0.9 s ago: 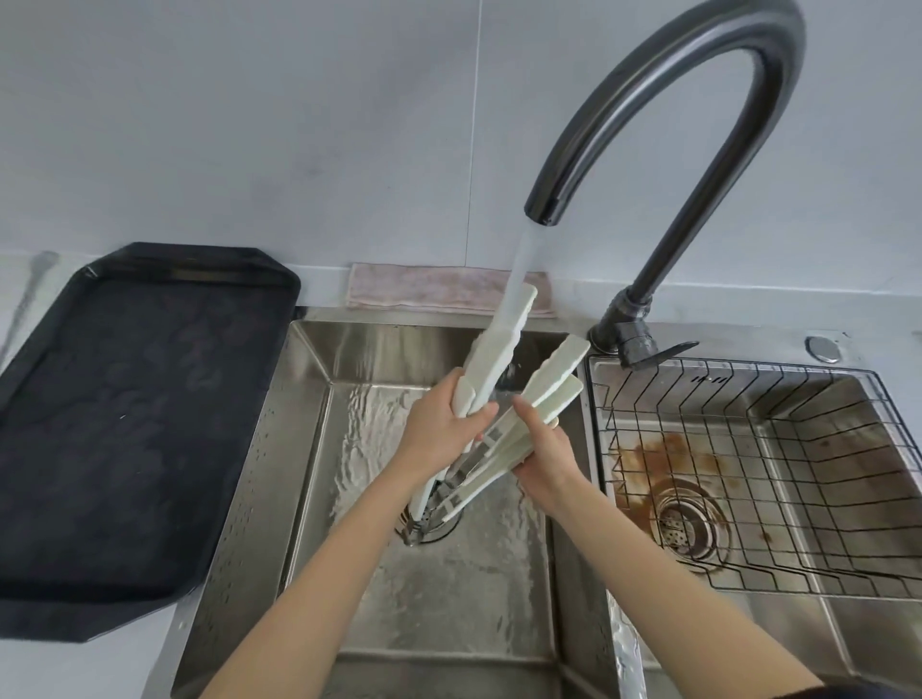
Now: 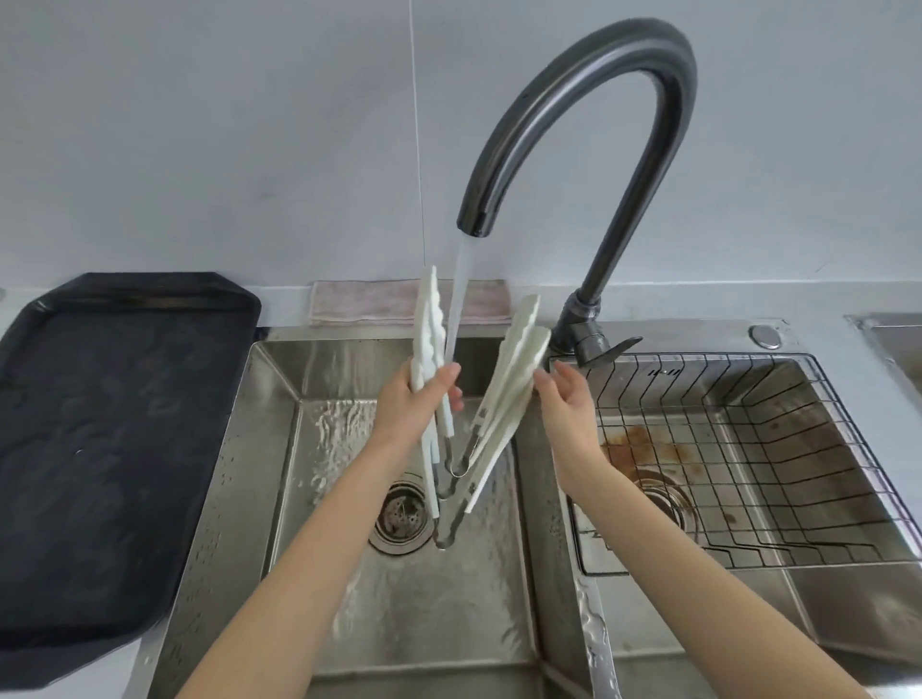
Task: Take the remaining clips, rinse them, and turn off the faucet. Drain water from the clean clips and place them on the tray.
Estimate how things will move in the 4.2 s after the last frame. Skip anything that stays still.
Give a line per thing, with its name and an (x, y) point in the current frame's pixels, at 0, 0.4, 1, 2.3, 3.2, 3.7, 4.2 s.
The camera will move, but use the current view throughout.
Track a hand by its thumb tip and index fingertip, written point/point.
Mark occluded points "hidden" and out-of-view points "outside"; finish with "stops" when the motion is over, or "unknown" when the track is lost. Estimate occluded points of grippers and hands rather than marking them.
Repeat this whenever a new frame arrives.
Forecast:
bunch of white tongs: (468, 404) (466, 417) (444, 434) (440, 495) (391, 519) (157, 517) outside
left hand: (453, 360)/(452, 366) (434, 363)/(433, 376) (419, 373)/(418, 383) (436, 452)/(444, 451) (406, 449)/(405, 429) (287, 421)/(287, 397) (157, 386)/(165, 364)
right hand: (544, 370)/(553, 361) (624, 339)/(626, 327) (613, 324)/(644, 313) (470, 428)/(472, 443) (439, 439)/(436, 439) (350, 405)/(334, 406) (210, 377)/(212, 382)

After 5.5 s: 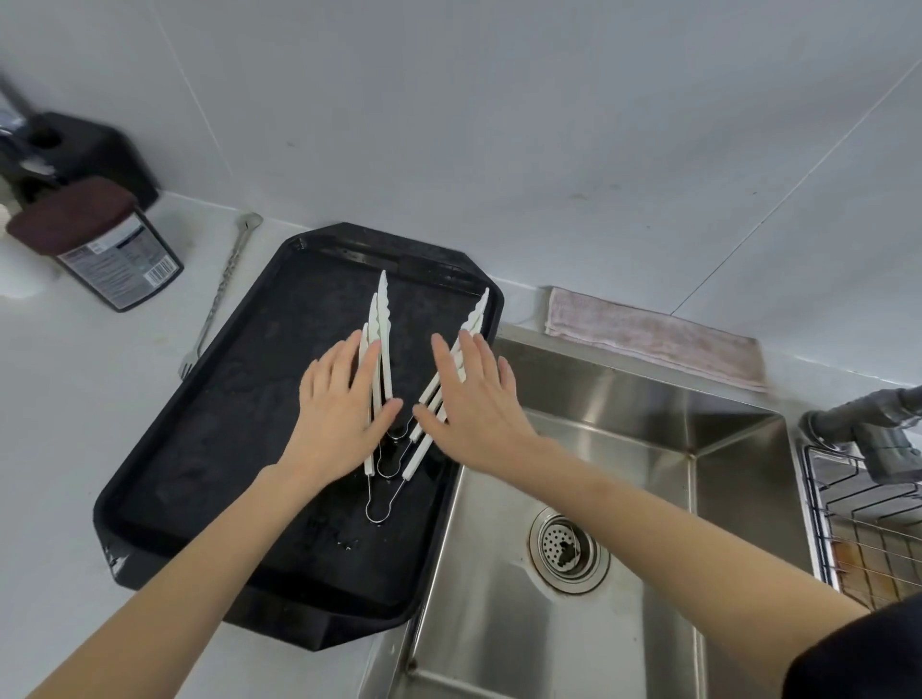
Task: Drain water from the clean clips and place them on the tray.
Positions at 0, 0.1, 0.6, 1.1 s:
bunch of white tongs: (411, 389) (410, 365) stops
left hand: (396, 398)/(371, 350) (402, 407)/(374, 367) (401, 371)/(379, 321) (400, 362)/(380, 309)
right hand: (418, 403)/(438, 337) (409, 427)/(427, 359) (417, 389)/(429, 332) (430, 379)/(439, 322)

